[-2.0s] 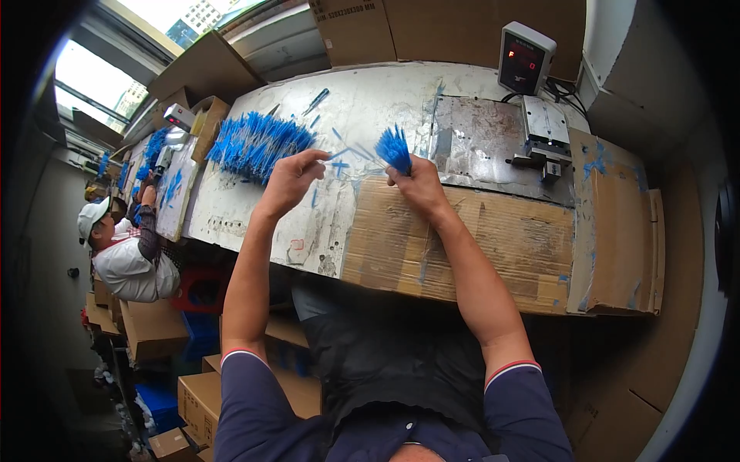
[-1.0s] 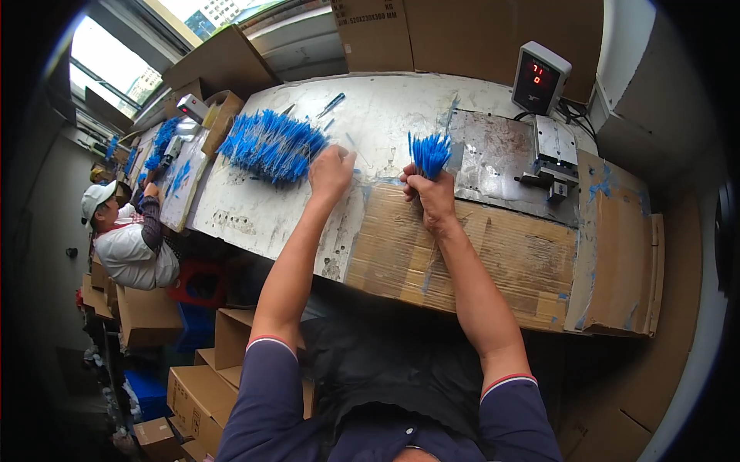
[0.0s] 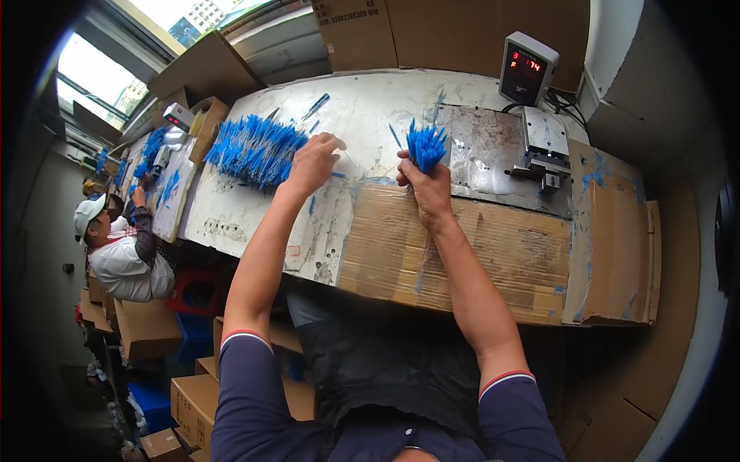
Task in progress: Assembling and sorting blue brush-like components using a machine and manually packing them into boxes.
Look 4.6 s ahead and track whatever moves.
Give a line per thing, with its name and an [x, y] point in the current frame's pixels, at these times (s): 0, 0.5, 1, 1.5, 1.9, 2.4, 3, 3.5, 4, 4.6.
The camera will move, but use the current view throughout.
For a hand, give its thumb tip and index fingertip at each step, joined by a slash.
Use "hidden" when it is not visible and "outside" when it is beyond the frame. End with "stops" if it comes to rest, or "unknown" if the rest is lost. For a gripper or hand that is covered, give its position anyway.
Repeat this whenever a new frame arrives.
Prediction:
large bundle of blue-tipped brushes: [424, 152] [430, 154] [419, 155] [413, 159] [411, 157] [415, 154] [430, 153] [460, 148] [447, 148] [450, 152]
small bunch of blue-tipped brushes: hidden hidden hidden hidden [324, 168] [336, 178] [390, 163] [388, 158] [398, 155] [406, 163]
left hand: [337, 154]/[340, 147] [327, 143]/[333, 138] [322, 149]/[329, 146] [375, 146]/[380, 135] [312, 177]/[306, 160] [319, 182]/[321, 181] [380, 173]/[381, 170] [381, 173]/[381, 170] [392, 171]/[393, 168] [398, 175]/[394, 168]
right hand: [403, 162]/[401, 157] [406, 165]/[405, 159] [398, 166]/[393, 161] [393, 170]/[389, 164] [395, 169]/[390, 166] [398, 166]/[394, 164] [406, 158]/[407, 154] [436, 146]/[436, 140] [419, 153]/[422, 150] [420, 153]/[423, 150]

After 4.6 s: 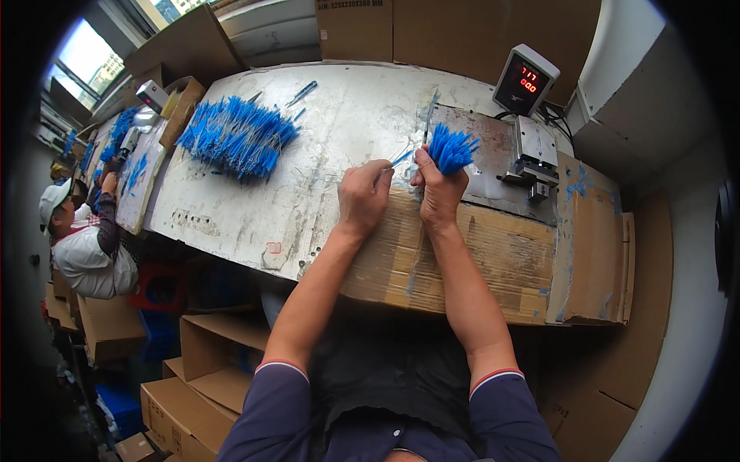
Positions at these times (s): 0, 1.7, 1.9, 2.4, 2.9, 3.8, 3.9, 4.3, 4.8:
large bundle of blue-tipped brushes: [447, 154] [417, 158] [402, 154] [413, 149] [420, 148] [399, 153] [400, 153] [406, 155] [413, 154]
small bunch of blue-tipped brushes: [399, 161] [331, 185] [326, 183] hidden hidden hidden hidden hidden hidden
left hand: [390, 172]/[387, 164] [314, 160]/[316, 154] [313, 158]/[313, 154] [336, 161]/[323, 165] [330, 153]/[323, 152] [369, 161]/[362, 156] [374, 164]/[366, 159] [371, 160]/[382, 138] [389, 136]/[391, 126]
right hand: [417, 152]/[419, 149] [392, 165]/[395, 164] [384, 168]/[387, 167] [393, 160]/[397, 159] [400, 159]/[404, 155] [388, 159]/[390, 150] [387, 161]/[386, 153] [387, 173]/[385, 167] [388, 167]/[388, 157]

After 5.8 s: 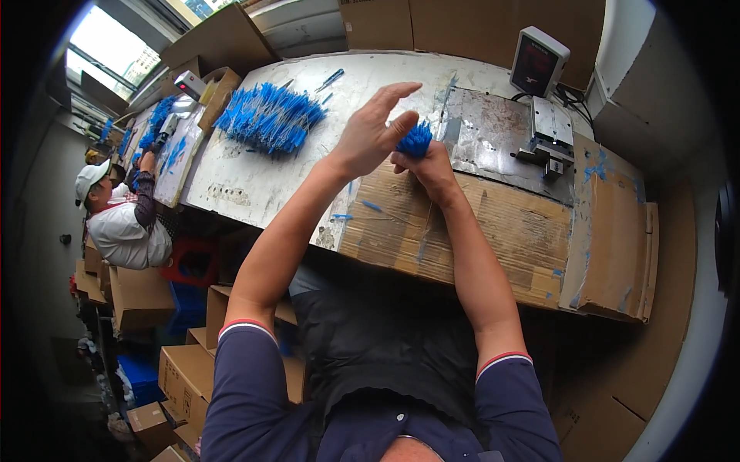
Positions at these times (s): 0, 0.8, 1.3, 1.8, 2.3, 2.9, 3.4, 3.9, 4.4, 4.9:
large bundle of blue-tipped brushes: [415, 142] [412, 142] [439, 133] [455, 130] [422, 138] [426, 137] [429, 137] [412, 144] [438, 136] [470, 136]
single blue-tipped brush: [342, 216] [351, 184] [351, 185] [351, 187] [351, 187] [351, 187] [353, 182] hidden hidden hidden
single blue-tipped brush: [372, 207] [372, 207] [372, 207] [386, 170] [400, 133] hidden hidden hidden hidden hidden
left hand: [417, 115]/[415, 90] [354, 208]/[352, 203] [367, 194]/[366, 190] [419, 213]/[428, 205] [386, 164]/[397, 159] [346, 203]/[335, 201] [345, 192]/[338, 191] [392, 149]/[389, 137] [414, 184]/[405, 189] [404, 209]/[396, 211]
right hand: [392, 156]/[394, 151] [394, 159]/[398, 156] [415, 141]/[418, 140] [437, 134]/[434, 134] [406, 153]/[404, 150] [407, 153]/[407, 142] [408, 157]/[412, 141] [394, 161]/[396, 148] [413, 141]/[418, 134] [446, 131]/[453, 127]

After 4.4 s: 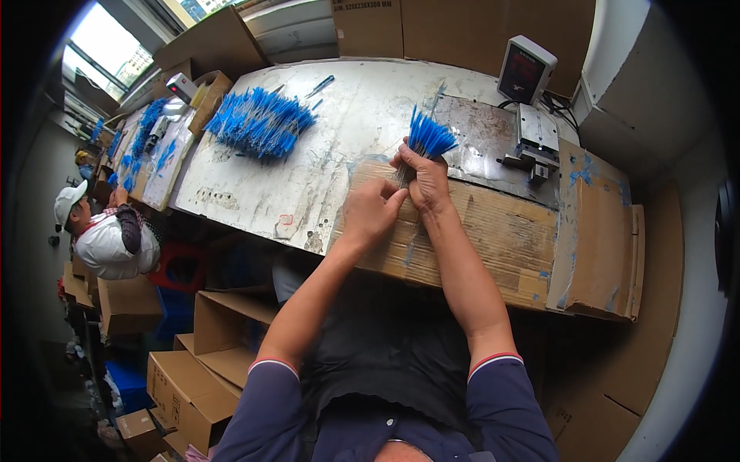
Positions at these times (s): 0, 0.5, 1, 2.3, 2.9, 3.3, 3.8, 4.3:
large bundle of blue-tipped brushes: [425, 142] [457, 143] [415, 145] [400, 151] [392, 147] stops
left hand: [402, 190]/[392, 194] [391, 214]/[384, 216] [387, 177]/[379, 181] [390, 159]/[383, 129] [303, 140]/[290, 128] [292, 137]/[287, 129] [290, 130]/[291, 125] [288, 112]/[281, 101]
right hand: [401, 147]/[406, 140] [434, 137]/[440, 133] [395, 151]/[396, 144] [381, 164]/[380, 156] [379, 159]/[377, 156] [377, 156]/[377, 154] stops

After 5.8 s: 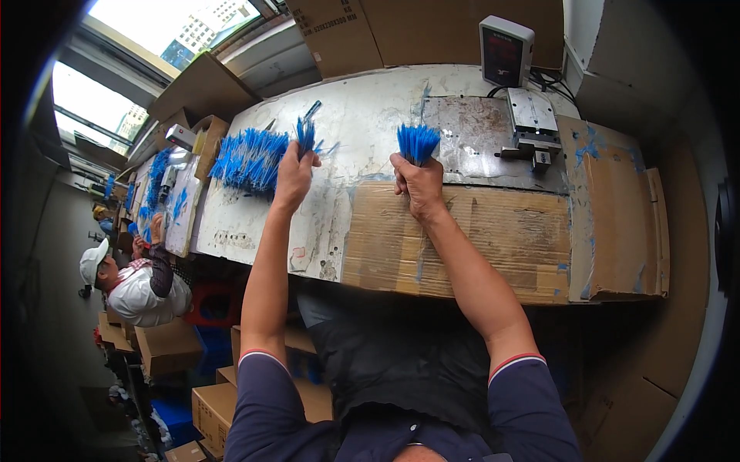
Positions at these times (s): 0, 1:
handful of blue-tipped brushes: [304, 141] [320, 150]
left hand: [311, 152]/[310, 147] [328, 146]/[330, 138]

